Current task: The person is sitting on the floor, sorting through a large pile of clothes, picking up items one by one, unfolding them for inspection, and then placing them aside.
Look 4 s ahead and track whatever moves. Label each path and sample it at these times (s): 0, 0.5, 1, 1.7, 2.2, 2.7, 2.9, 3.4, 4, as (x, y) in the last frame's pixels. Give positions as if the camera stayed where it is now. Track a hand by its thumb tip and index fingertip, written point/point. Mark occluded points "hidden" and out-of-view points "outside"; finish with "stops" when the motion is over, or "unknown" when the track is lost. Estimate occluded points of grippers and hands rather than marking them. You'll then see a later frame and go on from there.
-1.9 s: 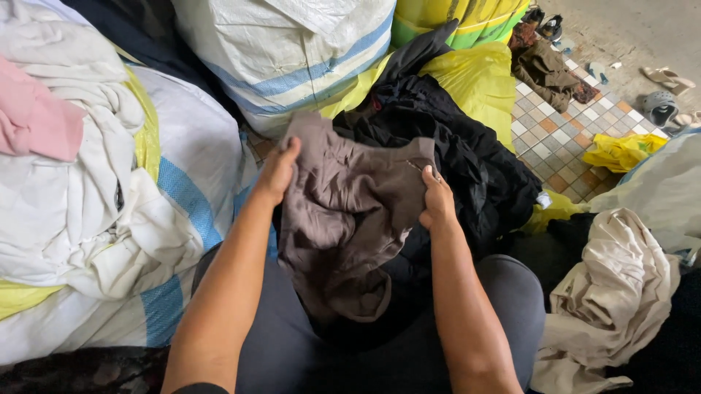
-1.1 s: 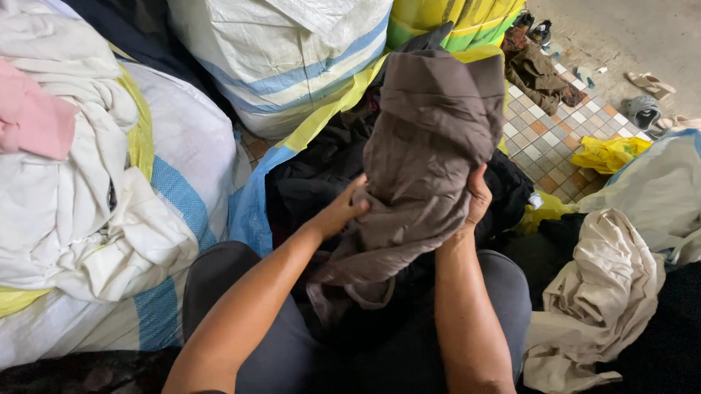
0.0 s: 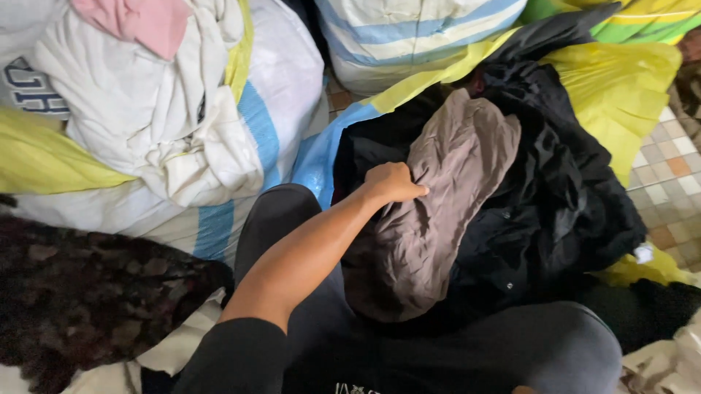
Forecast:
taupe brown trousers: (444, 197) (443, 197) (441, 206) (431, 231) (472, 182) (437, 194) (435, 193) (471, 189) (443, 174)
left hand: (428, 191)/(403, 188) (424, 189)/(400, 195) (438, 181)/(413, 177) (453, 197)/(427, 193) (439, 181)/(429, 139) (408, 190)/(395, 171) (407, 189)/(396, 173) (418, 191)/(412, 184) (416, 173)/(413, 141)

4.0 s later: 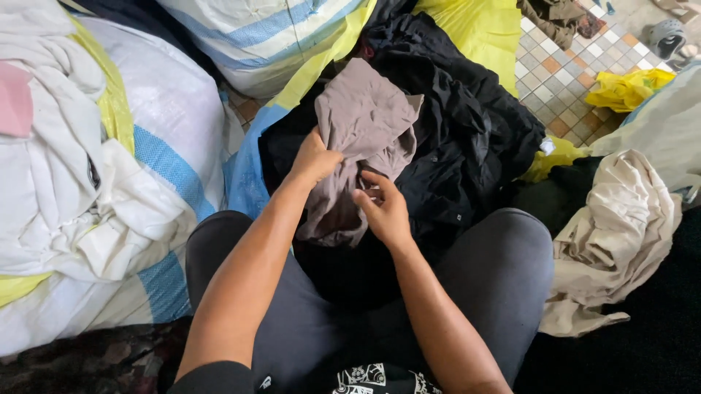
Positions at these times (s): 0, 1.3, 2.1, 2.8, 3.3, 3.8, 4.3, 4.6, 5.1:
taupe brown trousers: (359, 148) (612, 154) (672, 248) (630, 255) stops
black trousers with red zippers: hidden (386, 177) (386, 177) (335, 178) (341, 182) (387, 172) (401, 148) (378, 146) (349, 149)
left hand: (338, 155)/(324, 126) (474, 193)/(469, 148) (554, 314)/(584, 284) (310, 167)/(295, 131) (304, 161)/(293, 152) (378, 163)/(370, 127) (358, 148)/(351, 131) (355, 136)/(347, 133) (333, 129)/(331, 122)
right hand: (354, 195)/(364, 171) (623, 156)/(663, 140) (591, 240)/(641, 244) (400, 190)/(397, 157) (375, 195)/(370, 163) (392, 145)/(395, 132) (449, 130)/(440, 127) (443, 127)/(441, 126) (382, 145)/(404, 118)

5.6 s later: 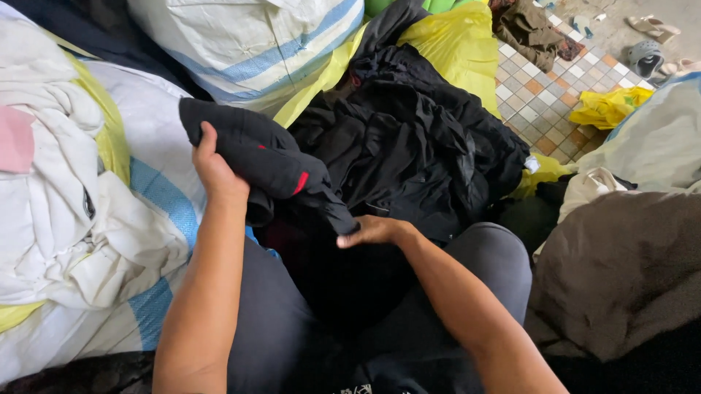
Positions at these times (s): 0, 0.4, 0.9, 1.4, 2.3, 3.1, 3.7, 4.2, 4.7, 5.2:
black trousers with red zippers: (274, 170) (290, 170) (319, 180) (384, 188) (365, 194) (356, 160) (361, 170) stops
left hand: (209, 115)/(214, 112) (224, 119)/(228, 114) (320, 156)/(306, 120) (324, 199)/(299, 147) (252, 136)/(263, 122) (269, 123)/(252, 116) (331, 213)/(320, 220) (359, 193)/(355, 195) (350, 174)/(352, 176) (339, 206)/(328, 211)
right hand: (332, 236)/(342, 228) (330, 225)/(329, 218) (324, 207)/(346, 173) (452, 122)/(446, 138) (470, 139)/(471, 136) (445, 127)/(450, 122) (374, 215)/(396, 197) (375, 196)/(375, 184) (362, 187)/(354, 202) (323, 259)/(330, 242)

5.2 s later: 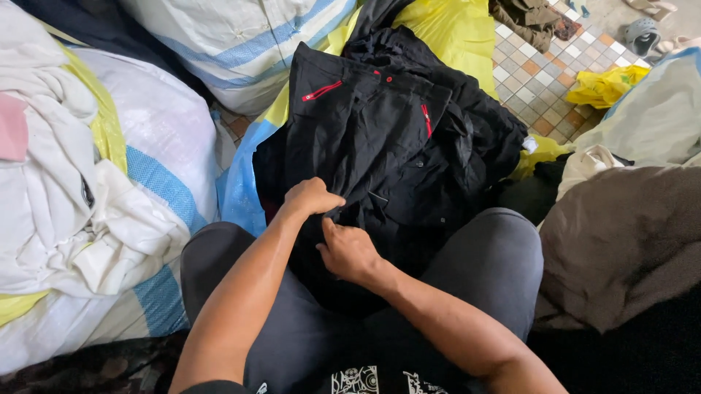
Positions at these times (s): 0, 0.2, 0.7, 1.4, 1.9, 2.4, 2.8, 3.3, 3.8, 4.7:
left hand: (336, 195)/(326, 200) (336, 166)/(334, 163) (350, 159)/(349, 152) (337, 177)/(334, 174) (349, 181)/(347, 183) (324, 164)/(326, 170) (349, 168)/(329, 176) (331, 149)/(351, 157) (309, 133)/(327, 147) (341, 156)/(338, 163)
right hand: (321, 248)/(328, 231) (324, 266)/(343, 243) (333, 263)/(342, 260) (374, 179)/(379, 185) (384, 173)/(381, 172) (406, 170)/(400, 170) (416, 157)/(412, 153) (393, 157)/(386, 153) (387, 174)/(397, 169) (351, 182)/(343, 182)

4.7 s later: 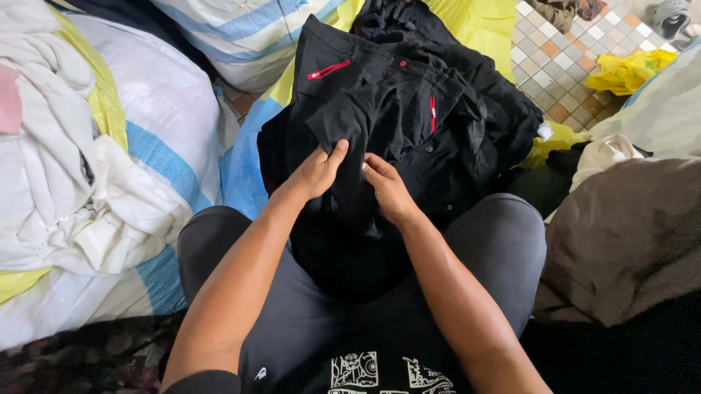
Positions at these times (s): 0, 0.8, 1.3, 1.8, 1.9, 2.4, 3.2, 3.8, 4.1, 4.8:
black trousers with red zippers: (361, 137) (369, 139) (361, 143) (368, 144) (372, 144) (373, 153) (364, 149) stops
left hand: (349, 135)/(345, 142) (388, 187)/(370, 165) (343, 127)/(354, 126) (349, 138)/(352, 134) (370, 169)/(362, 155) (362, 152)/(351, 153) (319, 155)/(295, 122) (326, 167)/(322, 168) (329, 167)/(326, 170) (336, 168)/(319, 157)
right hand: (358, 163)/(350, 163) (422, 133)/(419, 137) (374, 151)/(370, 140) (420, 131)/(417, 133) (425, 130)/(421, 132) (408, 133)/(405, 140) (337, 271)/(343, 258) (351, 210)/(358, 180) (348, 216)/(358, 193) (358, 190)/(369, 180)

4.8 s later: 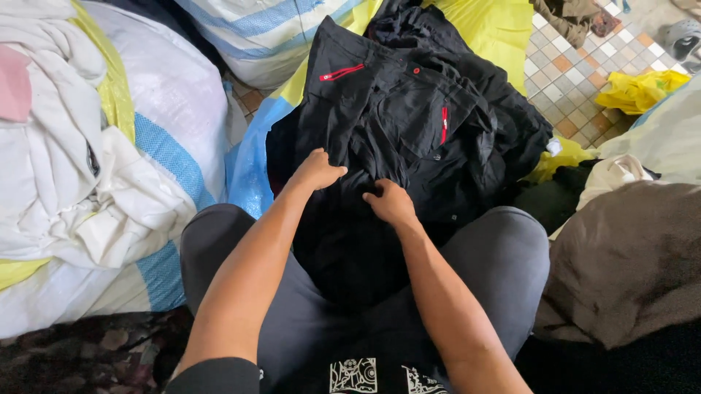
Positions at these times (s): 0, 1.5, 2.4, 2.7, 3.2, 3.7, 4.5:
black trousers with red zippers: (370, 153) (344, 172) (362, 148) (366, 153) (373, 155) (357, 118) (388, 154)
left hand: (343, 171)/(326, 159) (308, 186)/(305, 181) (252, 79)/(234, 76) (325, 106)/(319, 104) (380, 157)/(370, 133) (289, 106)/(298, 86) (394, 160)/(375, 145)
right hand: (364, 194)/(375, 184) (371, 204)/(380, 194) (466, 129)/(462, 133) (423, 135)/(418, 141) (395, 163)/(373, 131) (406, 184)/(392, 135) (399, 120)/(401, 119)

